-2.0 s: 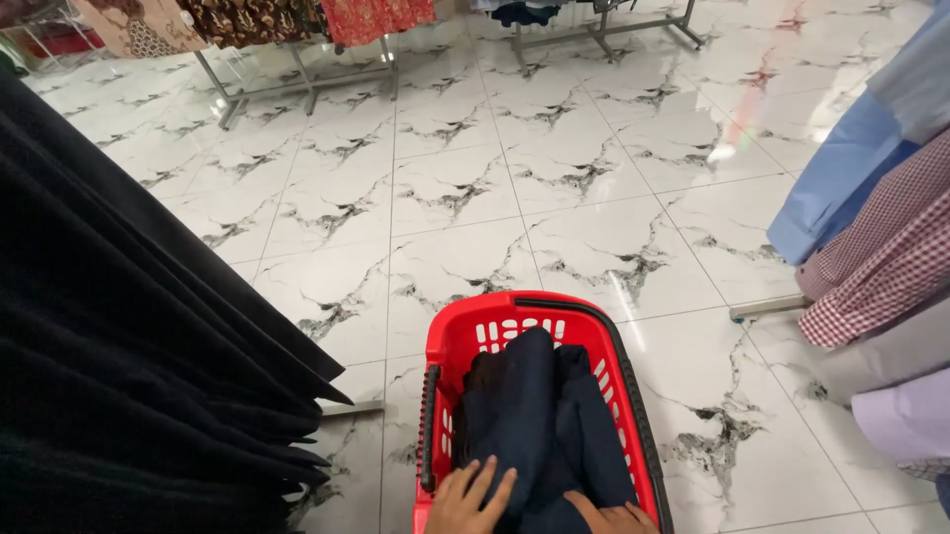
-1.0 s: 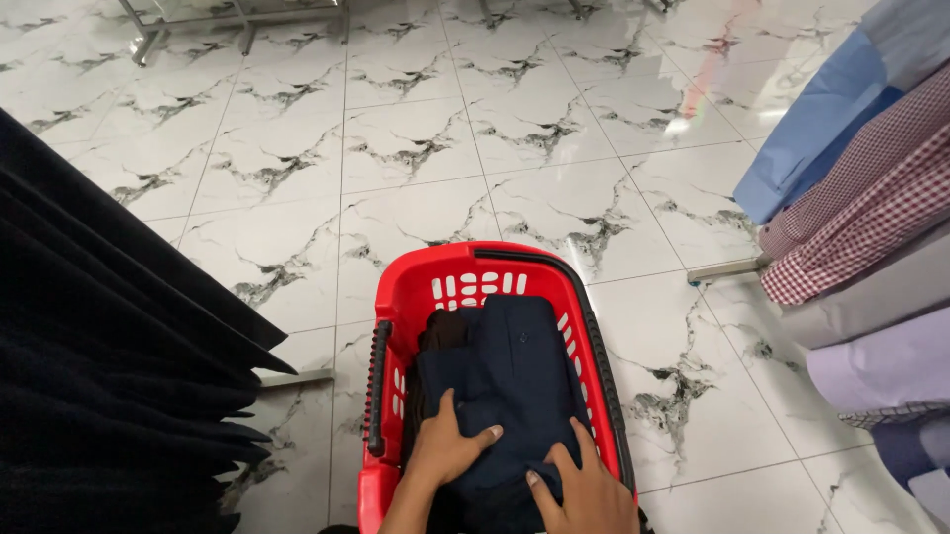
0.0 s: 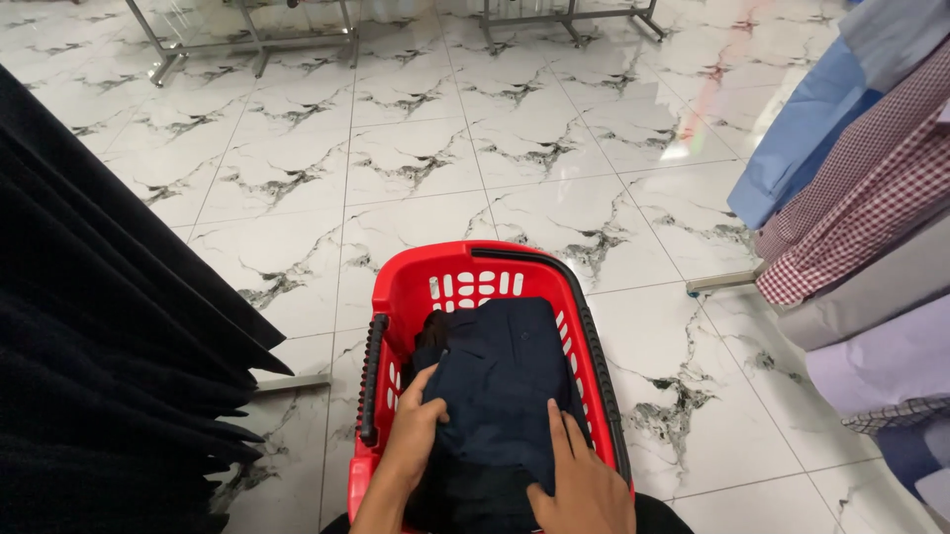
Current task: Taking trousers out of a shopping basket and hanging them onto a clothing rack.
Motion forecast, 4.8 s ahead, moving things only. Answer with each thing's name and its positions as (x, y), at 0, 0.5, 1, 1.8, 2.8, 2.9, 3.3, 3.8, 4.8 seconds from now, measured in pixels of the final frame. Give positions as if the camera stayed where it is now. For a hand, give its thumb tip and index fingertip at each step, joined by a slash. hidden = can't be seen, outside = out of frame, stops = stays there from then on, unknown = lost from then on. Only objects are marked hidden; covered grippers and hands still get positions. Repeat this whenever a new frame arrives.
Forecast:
navy trousers with white waistband piping: (502, 398) (519, 389) (518, 384) (507, 355) (506, 391) (502, 387) (490, 380) (502, 372) (541, 323)
left hand: (443, 417)/(451, 362) (473, 424)/(479, 358) (499, 432)/(502, 373) (468, 425)/(479, 369) (485, 411)/(430, 347) (458, 390)/(437, 341) (437, 392)/(437, 353) (501, 444)/(440, 341) (394, 367)/(392, 375)
right hand: (528, 485)/(550, 400) (510, 491)/(540, 436) (515, 492)/(538, 452) (493, 394)/(475, 373) (513, 342)/(518, 331) (510, 332)/(524, 324) (492, 430)/(497, 352) (512, 330)/(516, 325) (631, 271)/(647, 265)

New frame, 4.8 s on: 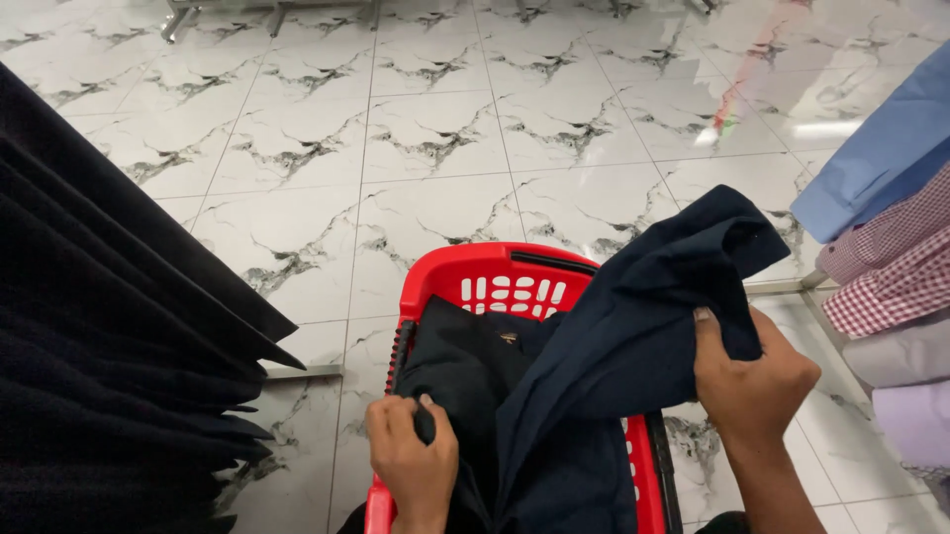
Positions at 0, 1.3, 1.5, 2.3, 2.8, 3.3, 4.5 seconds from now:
navy trousers with white waistband piping: (594, 363) (523, 404) (505, 406) (578, 382) (543, 389) (517, 393) (537, 395)
left hand: (419, 399)/(417, 409) (451, 433)/(462, 393) (428, 430)/(450, 402) (481, 432)/(491, 424) (485, 446)/(499, 402) (494, 411)/(481, 399) (481, 421)/(489, 406)
right hand: (708, 310)/(726, 302) (542, 430)/(540, 359) (527, 461)/(517, 397) (662, 341)/(654, 322) (601, 408)/(567, 372) (525, 481)/(532, 432) (591, 381)/(575, 386)

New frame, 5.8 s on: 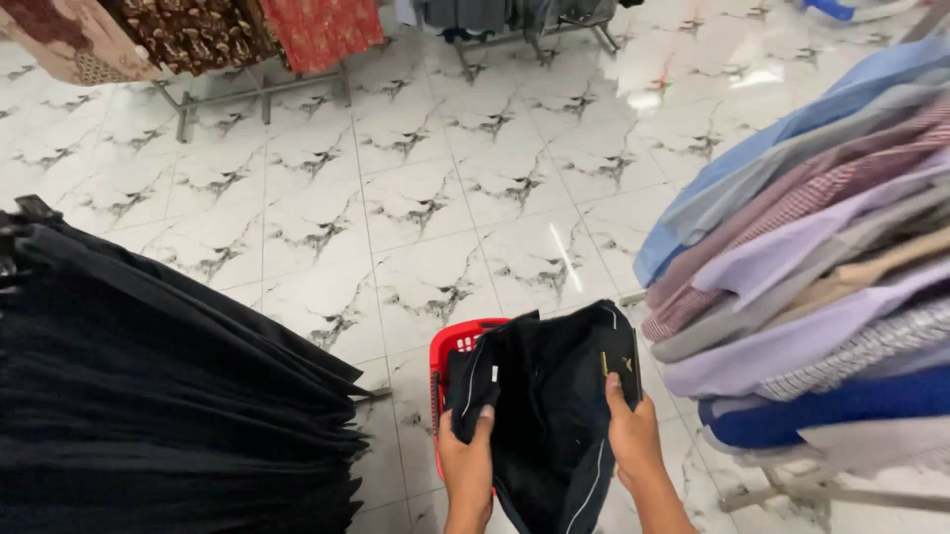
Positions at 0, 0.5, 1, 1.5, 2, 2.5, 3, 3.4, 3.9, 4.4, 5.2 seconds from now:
navy trousers with white waistband piping: (546, 415) (516, 427) (398, 478) (211, 514) outside outside outside outside outside outside outside
left hand: (486, 409)/(478, 408) (405, 429)/(423, 402) (190, 520)/(240, 469) outside outside outside outside outside unknown
right hand: (614, 374)/(611, 382) (598, 314)/(603, 329) (498, 359)/(526, 368) (408, 287)/(426, 342) (205, 438)/(253, 464) outside outside outside outside (224, 523)/(279, 508) outside

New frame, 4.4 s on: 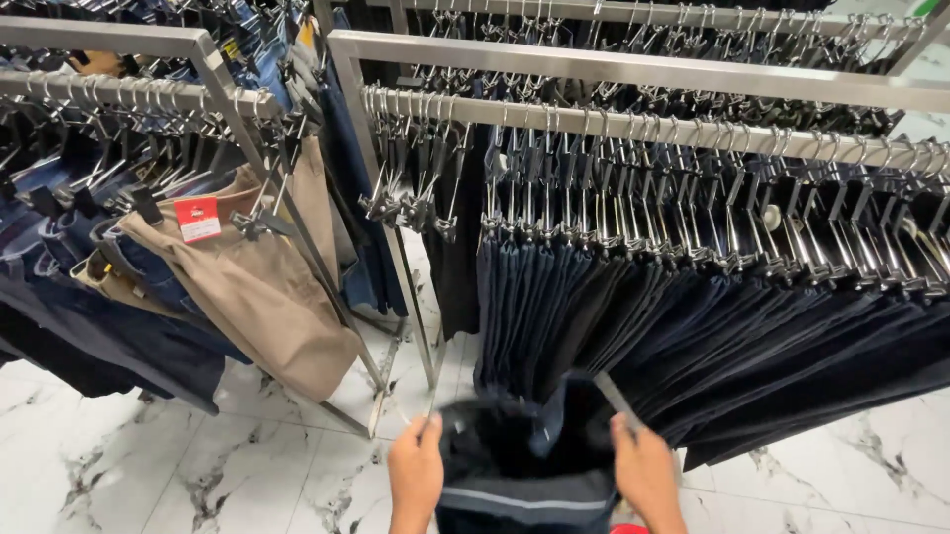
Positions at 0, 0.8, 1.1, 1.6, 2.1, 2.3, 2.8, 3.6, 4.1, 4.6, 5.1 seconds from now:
navy trousers with white waistband piping: (522, 463) (504, 432) (511, 453) (497, 448) (492, 442) (495, 431) (496, 429) (528, 443) (533, 445) (497, 453) (505, 458)
left hand: (434, 417)/(432, 449) (421, 403)/(426, 401) (440, 406)/(440, 433) (439, 415)/(429, 446) (425, 411)/(426, 434) (405, 382)/(399, 414) (421, 388)/(406, 413) (483, 420)/(485, 398) (471, 407)/(480, 411) (476, 401)/(463, 430) (431, 427)/(433, 441)
right hand: (618, 417)/(620, 435) (582, 433)/(583, 423) (583, 435)/(589, 454) (560, 449)/(573, 473) (545, 453)/(542, 465) (590, 413)/(595, 409) (583, 412)/(585, 411) (593, 413)/(588, 412) (600, 414)/(601, 405) (583, 490)/(610, 476) (571, 466)/(568, 469)

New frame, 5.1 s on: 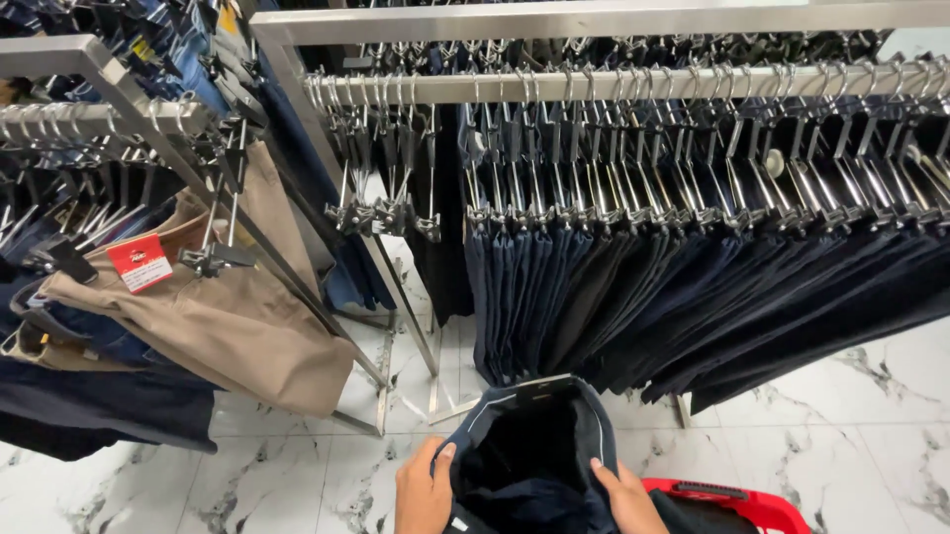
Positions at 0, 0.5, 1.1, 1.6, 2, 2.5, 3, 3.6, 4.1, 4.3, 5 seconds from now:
navy trousers with white waistband piping: (527, 460) (514, 419) (535, 415) (529, 443) (511, 463) (520, 441) (512, 433) (522, 428) (528, 426) (524, 457) (543, 442)
left hand: (446, 445)/(450, 457) (419, 409)/(425, 406) (429, 394)/(440, 401) (443, 435)/(445, 439) (452, 428)/(455, 431) (449, 425)/(454, 416) (445, 427)/(440, 423) (451, 429)/(447, 421) (442, 422)/(440, 420) (454, 455)/(448, 460) (509, 428)/(498, 443)
right hand: (595, 456)/(591, 456) (618, 416)/(624, 371) (641, 408)/(637, 399) (608, 429)/(618, 425) (567, 444)/(575, 468) (596, 441)/(582, 428) (586, 424)/(593, 441) (590, 427)/(596, 446) (608, 405)/(611, 420) (585, 436)/(580, 432) (600, 370)/(604, 340)

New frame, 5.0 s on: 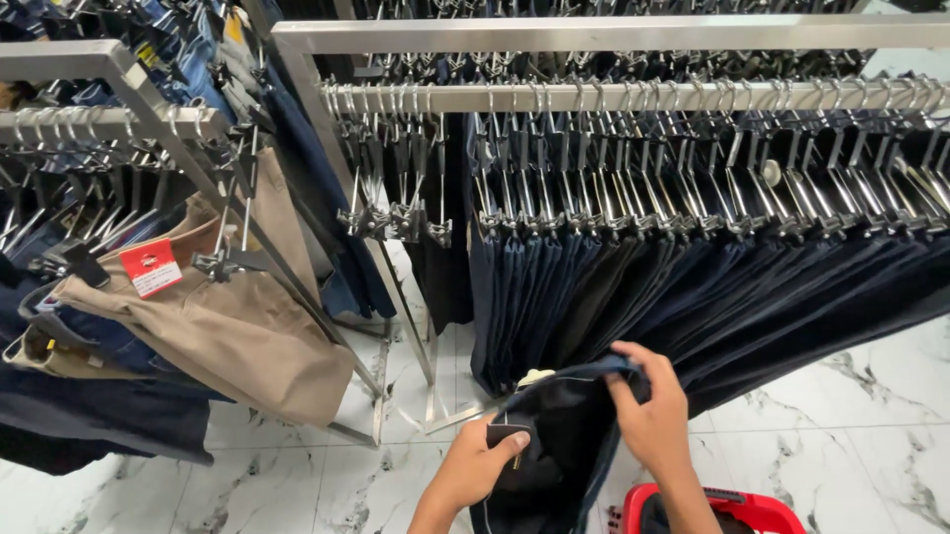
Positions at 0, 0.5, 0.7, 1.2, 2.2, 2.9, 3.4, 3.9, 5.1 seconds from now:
navy trousers with white waistband piping: (557, 448) (536, 465) (532, 467) (512, 420) (530, 457) (533, 431) (539, 440) (547, 439) (527, 451)
left hand: (523, 435)/(513, 449) (476, 444)/(483, 452) (447, 443)/(450, 428) (400, 429)/(399, 399) (481, 443)/(470, 452) (438, 431)/(434, 423) (439, 422)/(455, 426) (480, 462)/(472, 458) (456, 456)/(458, 448)
right hand: (611, 375)/(614, 346) (601, 478)/(601, 465) (631, 449)/(625, 452) (627, 424)/(612, 393) (585, 451)/(584, 450) (648, 410)/(642, 395) (646, 413)/(640, 404) (631, 434)/(629, 417) (612, 451)/(598, 446)

